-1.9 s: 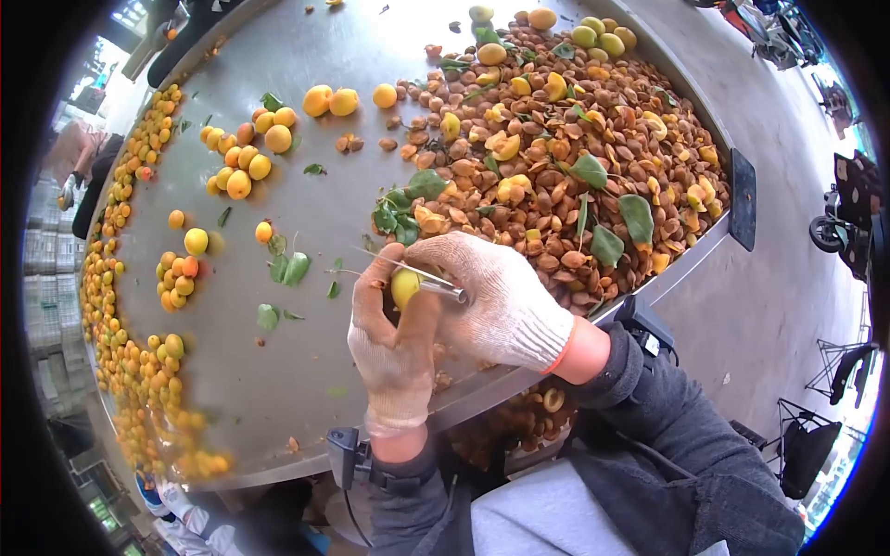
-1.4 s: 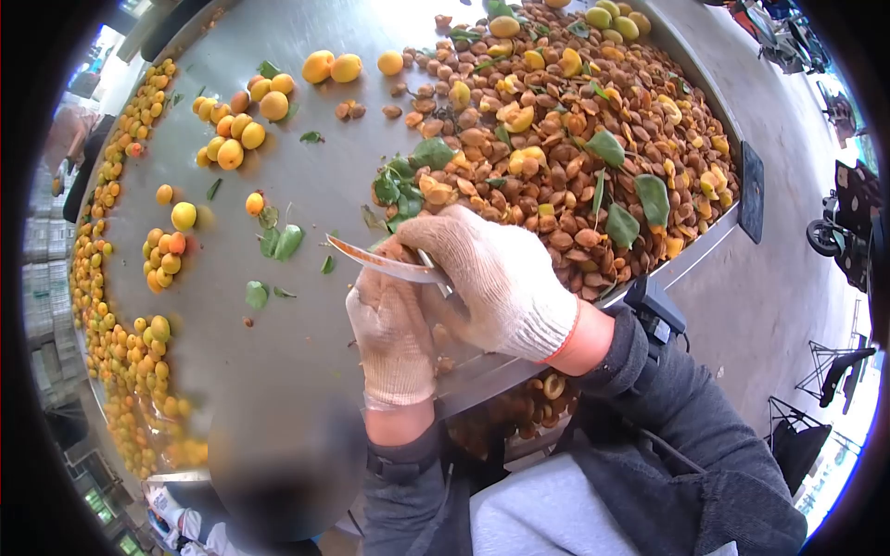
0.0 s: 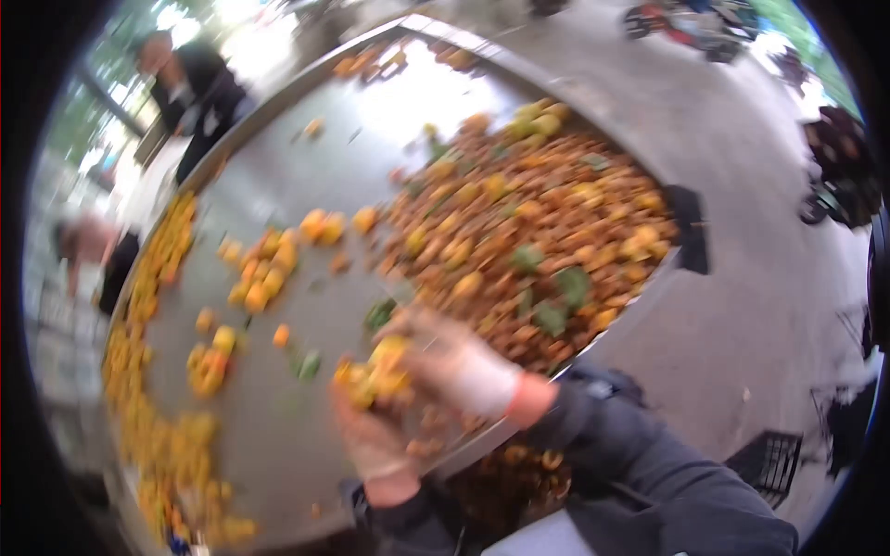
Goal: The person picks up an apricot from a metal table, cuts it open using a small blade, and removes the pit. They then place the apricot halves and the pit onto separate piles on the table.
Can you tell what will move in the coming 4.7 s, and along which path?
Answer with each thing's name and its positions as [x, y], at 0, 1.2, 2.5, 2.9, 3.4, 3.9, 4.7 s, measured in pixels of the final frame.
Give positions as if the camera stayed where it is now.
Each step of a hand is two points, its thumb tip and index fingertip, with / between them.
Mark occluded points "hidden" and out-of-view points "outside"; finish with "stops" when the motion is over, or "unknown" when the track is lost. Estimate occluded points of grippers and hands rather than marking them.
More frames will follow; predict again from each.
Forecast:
curved knife with red handle: hidden [505, 283] [464, 295] [437, 309] [421, 318] [407, 326] [377, 407]
yellow-green apricot: [375, 373] [444, 399] hidden hidden hidden hidden hidden
left hand: [330, 382]/[348, 358] [412, 388]/[439, 363] [419, 376]/[450, 364] [407, 362]/[434, 343] [407, 343]/[428, 314] [405, 306]/[419, 272] [354, 392]/[362, 365]
right hand: [399, 359]/[385, 341] [450, 295]/[434, 275] [424, 318]/[408, 306] [404, 339]/[389, 324] [387, 495]/[359, 492] [382, 367]/[367, 349] [382, 419]/[375, 390]

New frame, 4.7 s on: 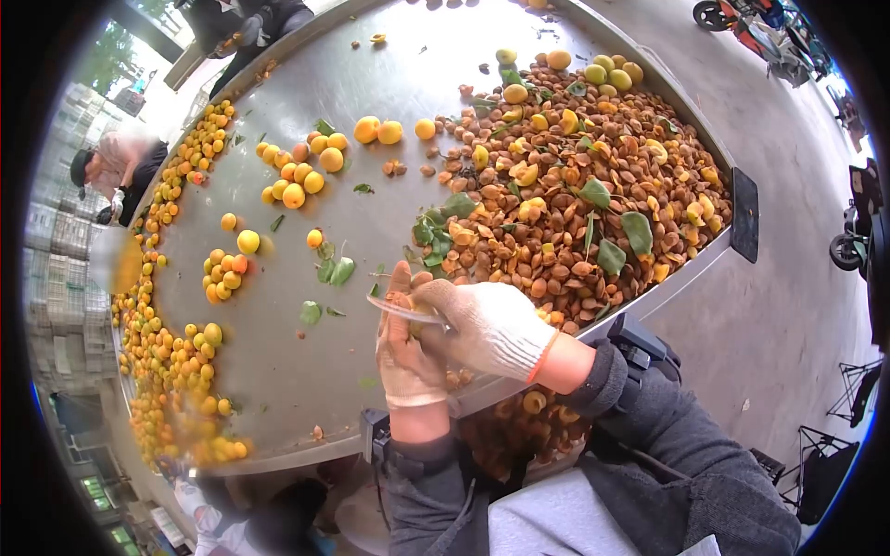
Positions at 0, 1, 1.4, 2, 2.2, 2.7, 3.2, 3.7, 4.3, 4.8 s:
curved knife with red handle: [420, 316] [502, 212] [508, 214] [454, 307] [455, 312] [456, 318] [465, 327] [466, 312] [489, 270] [499, 280]
small yellow apricot: [313, 182] [313, 182] [323, 186] [401, 276] [407, 282] [424, 299] [421, 303] [422, 294] [415, 298] [409, 302]
left hand: [396, 295]/[406, 268] [308, 199]/[303, 191] [334, 189]/[321, 179] [381, 290]/[373, 246] [398, 300]/[376, 249] [431, 315]/[372, 265] [449, 314]/[412, 274] [447, 310]/[415, 263] [476, 321]/[460, 274] [374, 302]/[396, 269]
right hand: [425, 330]/[420, 296] [477, 224]/[475, 198] [488, 217]/[486, 195] [448, 324]/[434, 310] [449, 330]/[437, 310] [451, 329]/[435, 309] [453, 325]/[436, 308] [459, 321]/[443, 317] [461, 314]/[459, 279] [469, 286]/[456, 263]

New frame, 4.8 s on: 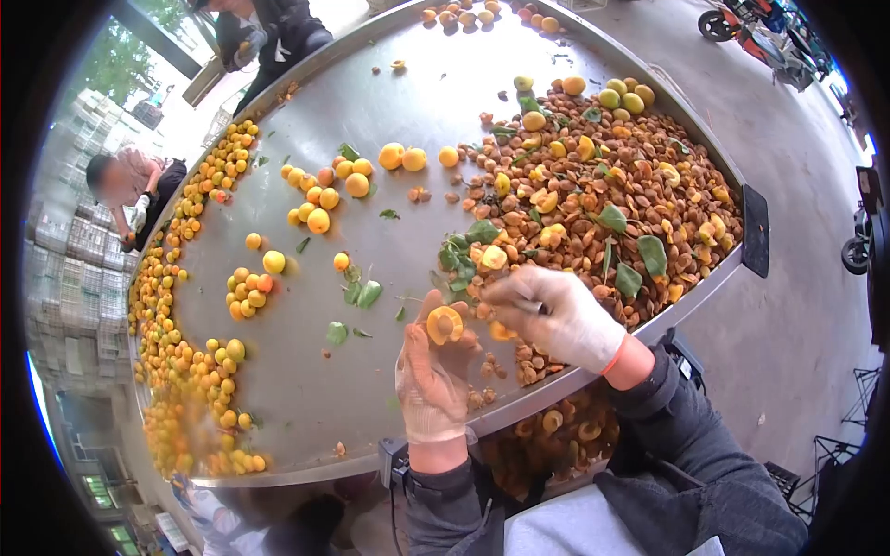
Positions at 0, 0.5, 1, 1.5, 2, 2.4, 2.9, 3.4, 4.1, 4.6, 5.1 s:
curved knife with red handle: [528, 304] [638, 255] [578, 226] [597, 219] [623, 207] [632, 205] [593, 198] [409, 126] [459, 215] [513, 320] [541, 267]
small yellow apricot: [445, 325] [512, 321] [502, 313] [425, 316] [452, 322] [440, 338] hidden hidden hidden hidden hidden
large yellow-orange apricot: [392, 156] [392, 156] [392, 156] [392, 156] [392, 156] [392, 156] [392, 156] [392, 156] [414, 232] [487, 329] [430, 300]
left hand: [411, 325]/[431, 294] [496, 315]/[505, 298] [486, 308]/[500, 289] [442, 318]/[419, 292] [478, 320]/[459, 305] [460, 338]/[436, 320] [560, 445]/[567, 394] [431, 339]/[416, 306] [425, 335]/[418, 305] [515, 351]/[473, 307] [423, 319]/[424, 285]
right hand: [501, 310]/[488, 289] [585, 246]/[582, 212] [542, 221]/[537, 201] [557, 216]/[549, 200] [588, 206]/[578, 188] [599, 200]/[585, 185] [556, 211]/[548, 196] [405, 144]/[403, 133] [415, 249]/[414, 224] [490, 346]/[486, 313] [515, 296]/[502, 289]

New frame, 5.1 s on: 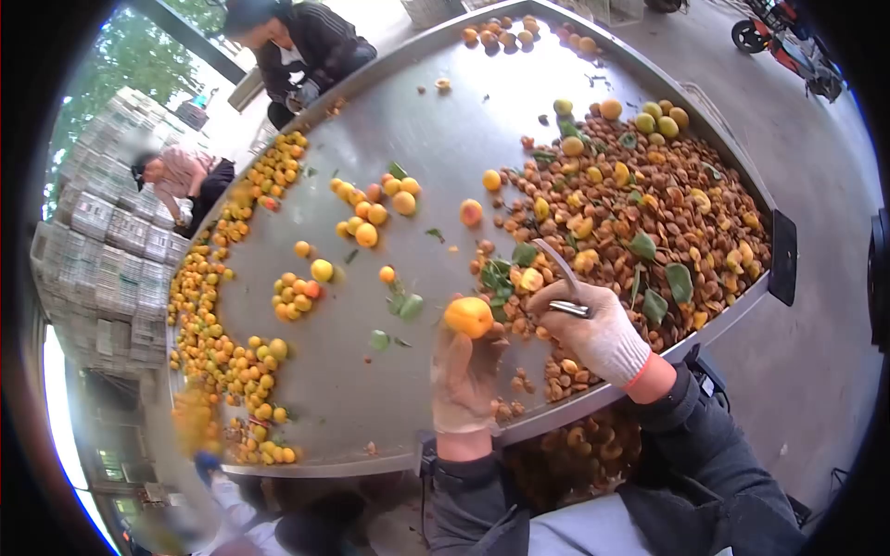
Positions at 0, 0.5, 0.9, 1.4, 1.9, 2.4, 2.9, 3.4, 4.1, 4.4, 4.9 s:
curved knife with red handle: [570, 293] [521, 345] [515, 342] [484, 340] [517, 322] [558, 299] [536, 332] [635, 293] [589, 251] [588, 266] [489, 339]
large yellow-orange apricot: [469, 317] [475, 322] [492, 331] [478, 343] [473, 342] [433, 339] [460, 356] [528, 363] [522, 375] [524, 352] [505, 389]
left hand: [461, 335]/[464, 303] [461, 342]/[462, 298] [510, 350]/[475, 304] [503, 347]/[468, 315] [506, 350]/[465, 315] [453, 343]/[420, 313] [433, 354]/[457, 320] [499, 337]/[531, 331] [511, 335]/[530, 320] [503, 320]/[510, 302] [460, 329]/[467, 313]
right hand: [545, 319]/[534, 311] [517, 361]/[501, 351] [514, 356]/[501, 342] [486, 380]/[479, 383] [502, 358]/[488, 343] [525, 343]/[514, 332] [517, 359]/[506, 345] [576, 283]/[571, 263] [555, 253]/[547, 241] [549, 268]/[540, 255] [499, 350]/[498, 326]

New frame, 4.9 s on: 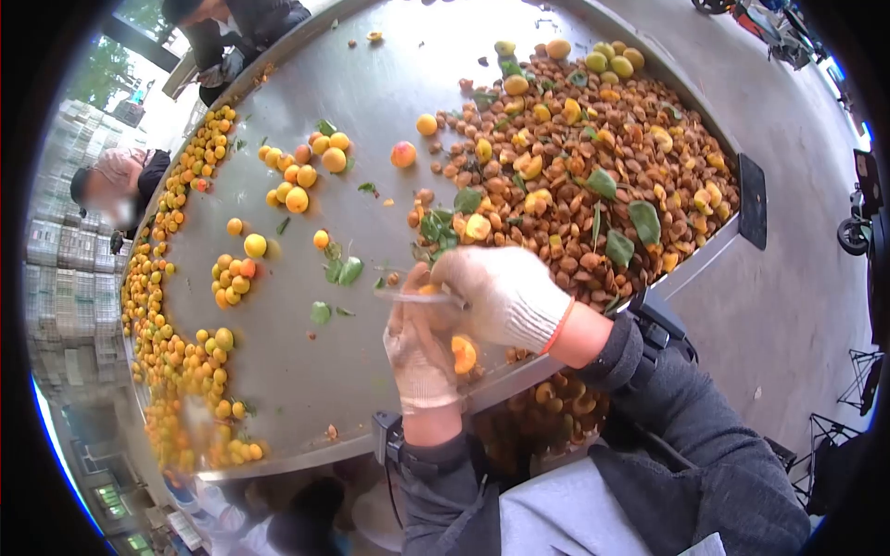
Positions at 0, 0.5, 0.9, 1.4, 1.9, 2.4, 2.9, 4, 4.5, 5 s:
curved knife with red handle: [434, 297] [503, 219] [545, 169] [404, 137] [379, 276] [457, 330] [463, 322] [503, 250] [600, 250] [539, 212]
large yellow-orange apricot: [460, 353] [462, 353] [540, 424] hidden hidden hidden hidden hidden hidden hidden
red-blushed apricot: [403, 154] [403, 154] [403, 154] [403, 155] [384, 269] [406, 295] [429, 298] [416, 319] [475, 327] [479, 333]
left hand: [402, 290]/[409, 271] [467, 352]/[451, 334] [546, 432]/[540, 375] [406, 292]/[387, 265] [368, 285]/[351, 262] [373, 319]/[386, 277] [427, 312]/[402, 281] [418, 321]/[407, 281] [433, 306]/[460, 283] [466, 302]/[480, 283]
right hand: [447, 309]/[442, 282] [486, 227]/[491, 200] [518, 182]/[516, 169] [414, 146]/[403, 138] [387, 290]/[366, 255] [442, 342]/[434, 325] [456, 335]/[438, 316] [474, 295]/[459, 294] [519, 249]/[511, 221] [498, 211]/[489, 195]

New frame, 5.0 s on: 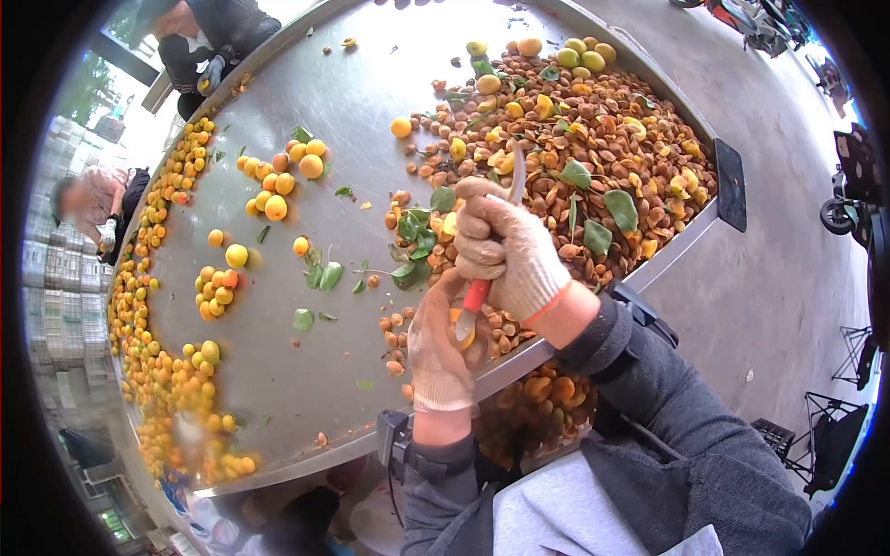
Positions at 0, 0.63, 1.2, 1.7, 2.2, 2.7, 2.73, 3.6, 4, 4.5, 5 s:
curved knife with red handle: [513, 202] [424, 308] [538, 190] [544, 163] [503, 195] [454, 263] [452, 270] [448, 323] [467, 298] [498, 259] [477, 264]
red-blushed apricot: [462, 329] [412, 298] [467, 354] [523, 408] hidden hidden hidden hidden hidden hidden hidden
round orange apricot: [275, 207] [275, 207] [275, 207] [275, 207] [271, 203] [331, 239] [339, 248] [395, 306] [418, 309] [371, 306] [451, 310]
left hand: [446, 296]/[459, 277] [396, 299]/[402, 277] [477, 341]/[459, 330] [534, 401]/[525, 378] [274, 197]/[260, 211] [319, 251]/[324, 220] [328, 260]/[334, 226] [392, 326]/[383, 282] [445, 312]/[398, 282] [387, 311]/[352, 274] [467, 322]/[441, 277]
right hand: [473, 204]/[464, 188] [435, 312]/[420, 297] [497, 211]/[489, 205] [499, 178]/[491, 173] [464, 220]/[458, 210] [446, 277]/[425, 267] [444, 285]/[424, 274] [456, 331]/[429, 312] [452, 322]/[444, 319] [474, 304]/[455, 302] [455, 314]/[447, 295]

